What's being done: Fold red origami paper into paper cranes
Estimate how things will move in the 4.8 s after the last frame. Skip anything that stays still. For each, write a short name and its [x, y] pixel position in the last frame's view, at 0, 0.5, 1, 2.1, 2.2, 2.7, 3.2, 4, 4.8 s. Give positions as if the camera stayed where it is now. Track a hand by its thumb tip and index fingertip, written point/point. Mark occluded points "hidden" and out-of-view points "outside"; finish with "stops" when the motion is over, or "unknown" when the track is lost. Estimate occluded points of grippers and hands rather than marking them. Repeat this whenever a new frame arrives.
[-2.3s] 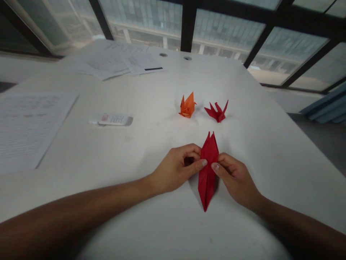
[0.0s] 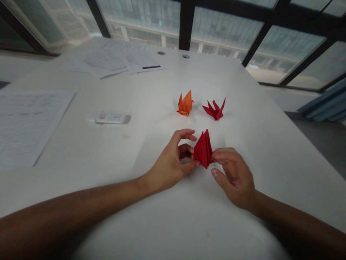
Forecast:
red origami paper crane: [203, 151] [207, 162] [207, 164] [205, 162] [205, 162] [206, 163] [208, 165] [208, 164] [206, 161]
left hand: [200, 164]/[194, 136] [198, 171]/[215, 155] [197, 172]/[214, 159] [195, 170]/[210, 161] [196, 171]/[211, 161] [197, 171]/[211, 159] [197, 173]/[214, 159] [197, 172]/[214, 159] [197, 170]/[211, 155]
right hand: [214, 171]/[215, 159] [218, 159]/[219, 145] [219, 162]/[220, 165] [217, 162]/[215, 160] [217, 162]/[214, 160] [213, 168]/[216, 163] [218, 167]/[217, 166] [220, 167]/[223, 165] [217, 163]/[219, 157]

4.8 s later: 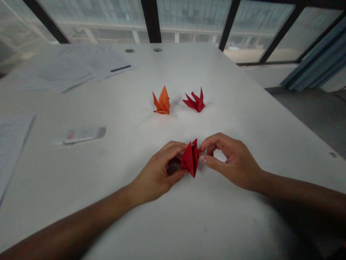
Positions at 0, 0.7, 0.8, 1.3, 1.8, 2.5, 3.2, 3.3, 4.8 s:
red origami paper crane: [191, 159] [193, 161] [192, 160] [191, 158] [191, 156] [189, 154] [192, 163] [192, 161] [184, 140]
left hand: [185, 170]/[195, 151] [183, 170]/[196, 154] [183, 169]/[196, 154] [181, 166]/[194, 151] [180, 164]/[191, 148] [184, 165]/[190, 149] [183, 162]/[194, 154] [180, 158]/[190, 146] [155, 133]/[155, 139]
right hand: [202, 159]/[203, 152] [204, 159]/[205, 153] [204, 159]/[204, 152] [206, 159]/[203, 149] [208, 154]/[200, 146] [197, 161]/[201, 154] [199, 155]/[199, 143] [199, 154]/[198, 147] [203, 146]/[205, 144]

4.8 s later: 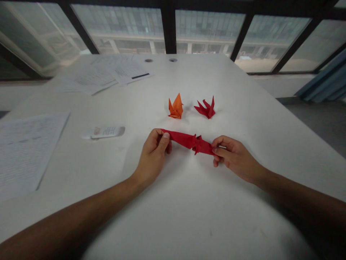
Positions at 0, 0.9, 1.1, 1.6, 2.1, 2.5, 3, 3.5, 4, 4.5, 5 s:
red origami paper crane: [194, 143] [194, 134] [202, 141] [208, 146] [202, 164] [201, 164] [199, 164] [197, 162] [198, 159] [200, 152] [199, 148]
left hand: [169, 134]/[168, 140] [176, 137]/[173, 142] [185, 147]/[181, 150] [194, 161]/[191, 158] [199, 164]/[201, 156] [195, 158]/[195, 156] [198, 161]/[197, 163] [195, 159]/[195, 161] [194, 154]/[189, 158] [190, 150]/[186, 154] [186, 146]/[183, 149]
right hand: [212, 151]/[214, 149] [217, 138]/[218, 133] [211, 145]/[213, 138] [212, 146]/[211, 148] [207, 163]/[207, 165] [207, 162]/[206, 163] [208, 171]/[203, 158] [206, 168]/[207, 158] [209, 159]/[212, 161] [211, 153]/[213, 152] [213, 151]/[215, 150]

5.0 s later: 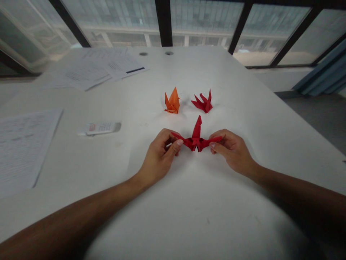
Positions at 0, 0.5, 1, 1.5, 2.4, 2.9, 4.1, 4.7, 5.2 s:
red origami paper crane: [196, 142] [193, 144] [192, 144] [194, 147] [191, 145] [186, 152] [194, 142] [190, 138] [189, 136]
left hand: [183, 140]/[180, 143] [180, 138]/[178, 141] [179, 139]/[173, 127] [181, 141]/[179, 134] [182, 139]/[175, 132] [185, 138]/[182, 143] [190, 142]/[188, 144] [180, 139]/[177, 132] [182, 144]/[186, 134]
right hand: [210, 145]/[211, 143] [208, 155]/[213, 159] [208, 153]/[214, 157] [208, 155]/[212, 159] [209, 150]/[210, 153] [208, 152]/[205, 147] [205, 138]/[208, 145] [210, 140]/[212, 128] [210, 140]/[212, 134]

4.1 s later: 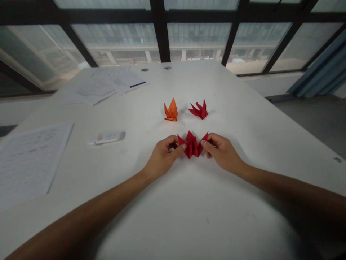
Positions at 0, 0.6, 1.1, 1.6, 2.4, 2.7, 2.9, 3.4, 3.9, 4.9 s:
red origami paper crane: [192, 146] [188, 142] [187, 141] [191, 145] [193, 146] [194, 149] [195, 148] [192, 148] [194, 151] [197, 157]
left hand: [187, 146]/[186, 148] [179, 143]/[176, 138] [181, 149]/[184, 140] [187, 161]/[186, 137] [186, 152]/[180, 130] [189, 157]/[184, 137] [188, 152]/[184, 138] [187, 148]/[183, 139] [194, 160]/[189, 145] [194, 163]/[192, 161]
right hand: [201, 142]/[205, 148] [206, 144]/[207, 133] [206, 144]/[208, 138] [203, 150]/[203, 139] [200, 149]/[201, 145] [199, 149]/[200, 150] [198, 152]/[200, 149] [201, 152]/[198, 145] [199, 151]/[196, 144] [201, 153]/[198, 150]

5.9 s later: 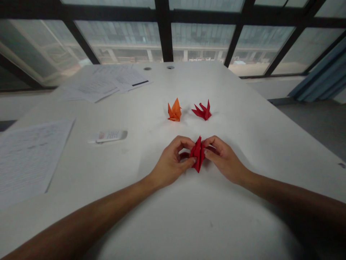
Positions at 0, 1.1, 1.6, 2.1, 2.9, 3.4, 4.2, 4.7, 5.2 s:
red origami paper crane: [198, 155] [198, 157] [200, 152] [200, 153] [202, 157] [197, 153] [202, 157] [203, 159] [201, 168]
left hand: [197, 161]/[193, 148] [201, 156]/[194, 156] [202, 160]/[197, 147] [201, 162]/[195, 152] [200, 164]/[196, 162] [198, 161]/[189, 144] [202, 160]/[199, 153] [199, 161]/[201, 156] [197, 164]/[197, 162]
right hand: [201, 151]/[206, 150] [201, 154]/[199, 147] [201, 152]/[203, 150] [203, 154]/[210, 150] [203, 158]/[210, 153] [203, 162]/[206, 157] [212, 147]/[207, 142] [213, 153]/[206, 150] [206, 162]/[207, 161]

